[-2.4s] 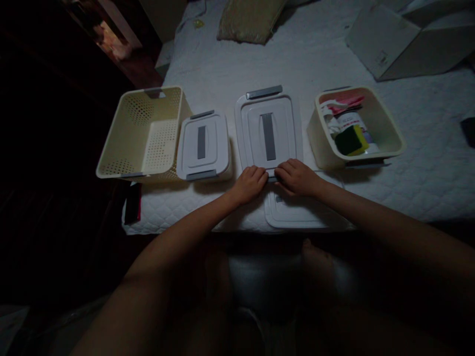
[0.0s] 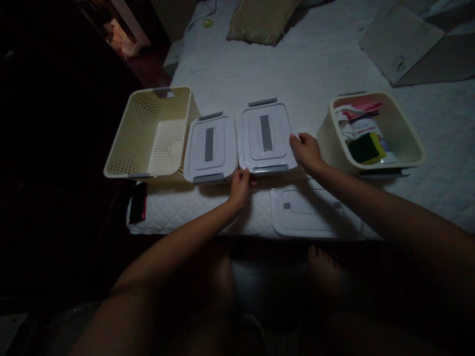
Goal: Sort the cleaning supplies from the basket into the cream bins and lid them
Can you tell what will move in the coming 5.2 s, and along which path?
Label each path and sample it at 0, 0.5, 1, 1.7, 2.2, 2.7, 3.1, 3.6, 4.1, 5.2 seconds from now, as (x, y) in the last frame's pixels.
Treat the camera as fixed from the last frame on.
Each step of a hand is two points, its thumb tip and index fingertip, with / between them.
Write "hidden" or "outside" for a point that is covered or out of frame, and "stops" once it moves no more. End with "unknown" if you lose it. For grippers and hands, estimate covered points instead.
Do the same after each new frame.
large white lid with grey handle: (315, 210) (315, 210) (313, 208) (315, 208) (328, 194) (367, 177) (436, 97) (389, 102) (371, 119) (365, 129)
large cream bin of cleaning supplies: (371, 136) (371, 136) (371, 136) (371, 136) (371, 136) (371, 136) (371, 136) (371, 136) (371, 136) (365, 144)
left hand: (248, 167)/(249, 176) (257, 178)/(257, 192) (294, 232)/(285, 225) (283, 229)/(279, 226) (298, 204)/(294, 201) (367, 145)/(350, 129) (382, 106)/(358, 95) (366, 119)/(365, 109) (359, 133)/(352, 123) (348, 138)/(342, 143)

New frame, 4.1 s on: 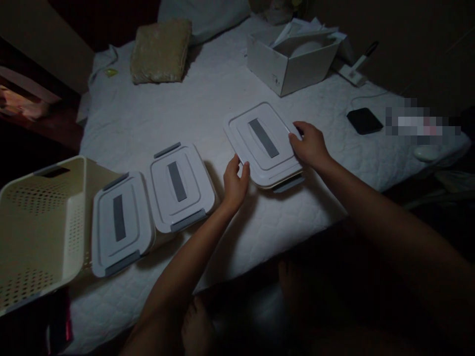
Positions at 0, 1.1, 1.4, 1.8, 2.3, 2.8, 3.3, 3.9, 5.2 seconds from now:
large white lid with grey handle: (263, 139) (263, 148) (263, 154) (262, 157) (264, 158) (263, 158) stops
large cream bin of cleaning supplies: (267, 162) (264, 163) (264, 167) (263, 170) (264, 170) (265, 173) (267, 173) stops
left hand: (250, 161)/(245, 151) (247, 165)/(245, 171) (243, 171)/(240, 174) (240, 173)/(241, 179) (244, 175)/(244, 185) (258, 186)/(247, 176) (269, 210)/(270, 200) (263, 204)/(269, 200) (271, 207)/(268, 198)
right hand: (290, 133)/(289, 122) (294, 139)/(290, 136) (294, 151)/(291, 148) (293, 153)/(290, 151) (294, 155)/(291, 152) (297, 162)/(293, 151) (287, 209)/(284, 195) (288, 199)/(279, 192) (286, 200)/(285, 192)

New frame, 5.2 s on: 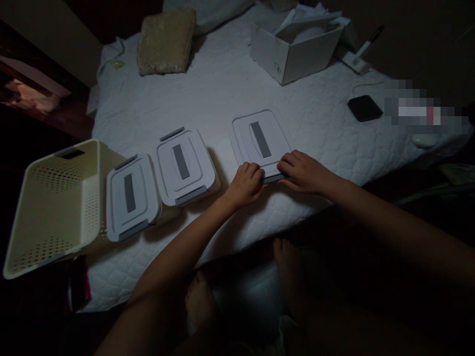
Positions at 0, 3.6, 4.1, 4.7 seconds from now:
large white lid with grey handle: (260, 140) (270, 148) stops
large cream bin of cleaning supplies: (262, 151) (271, 158) stops
left hand: (266, 185)/(264, 177) (244, 169)/(243, 165) (240, 131)/(238, 122) (245, 128)/(245, 133)
right hand: (281, 179)/(281, 172) (301, 134)/(302, 122) (300, 156)/(303, 164) (295, 164)/(293, 178)

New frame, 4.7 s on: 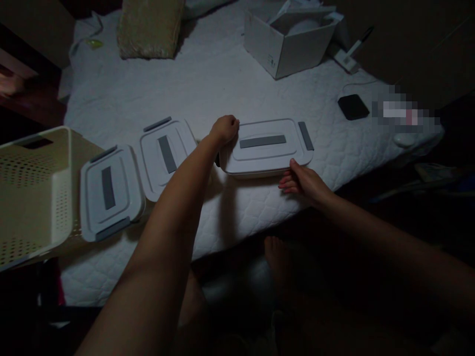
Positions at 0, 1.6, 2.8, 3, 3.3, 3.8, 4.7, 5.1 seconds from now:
large white lid with grey handle: (263, 142) (251, 138) stops
large cream bin of cleaning supplies: (263, 151) (253, 147) stops
left hand: (237, 121)/(237, 126) (229, 161)/(227, 167) (248, 186)/(255, 182) (250, 184)/(256, 183) (251, 184)/(255, 179) (250, 185)/(251, 175) (253, 184)/(252, 176) (228, 179)/(227, 174)
right hand: (287, 159)/(285, 174) (264, 111)/(266, 121) (270, 182)/(265, 173) (270, 180)/(265, 170) (269, 181)/(265, 170) (268, 180)/(268, 171) (269, 175)/(266, 171) (279, 146)/(277, 138)

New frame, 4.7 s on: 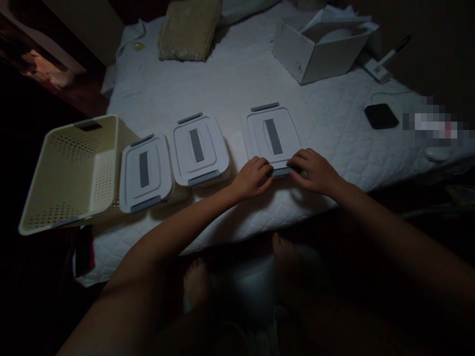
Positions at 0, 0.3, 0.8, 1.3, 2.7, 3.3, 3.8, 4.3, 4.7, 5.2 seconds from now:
large white lid with grey handle: (273, 137) (272, 137) (272, 137) (265, 132) (253, 130) stops
large cream bin of cleaning supplies: (274, 146) (274, 146) (273, 144) (266, 139) (255, 137) stops
left hand: (273, 179)/(273, 172) (250, 172)/(249, 168) (258, 167)/(261, 164) (258, 166)/(258, 165) (245, 162)/(240, 156) (219, 213)/(221, 204) (181, 243)/(184, 236) (183, 252)/(187, 233) (178, 241)/(181, 236) (143, 214)/(145, 204)
right hand: (290, 172)/(287, 169) (302, 146)/(301, 138) (293, 139)/(292, 138) unknown

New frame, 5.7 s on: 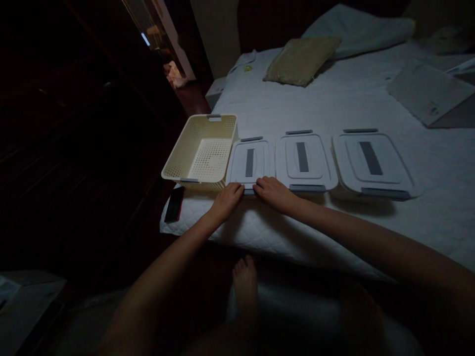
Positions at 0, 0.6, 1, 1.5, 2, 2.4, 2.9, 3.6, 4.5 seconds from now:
small cream bin with white lid: (251, 165) (251, 166) (252, 166) (252, 166) (253, 170) (254, 172) (255, 174) (254, 172) (253, 167)
left hand: (242, 195)/(245, 189) (243, 197)/(247, 191) (247, 200)/(246, 199) (250, 201)/(245, 198) (253, 197)/(250, 176) stops
right hand: (256, 196)/(257, 192) (259, 194)/(256, 194) (258, 202)/(258, 204) (260, 197)/(262, 200) (248, 138)/(248, 133) (249, 141)/(253, 144) (251, 136)/(256, 144) (256, 136)/(257, 139) (273, 186)/(275, 180)

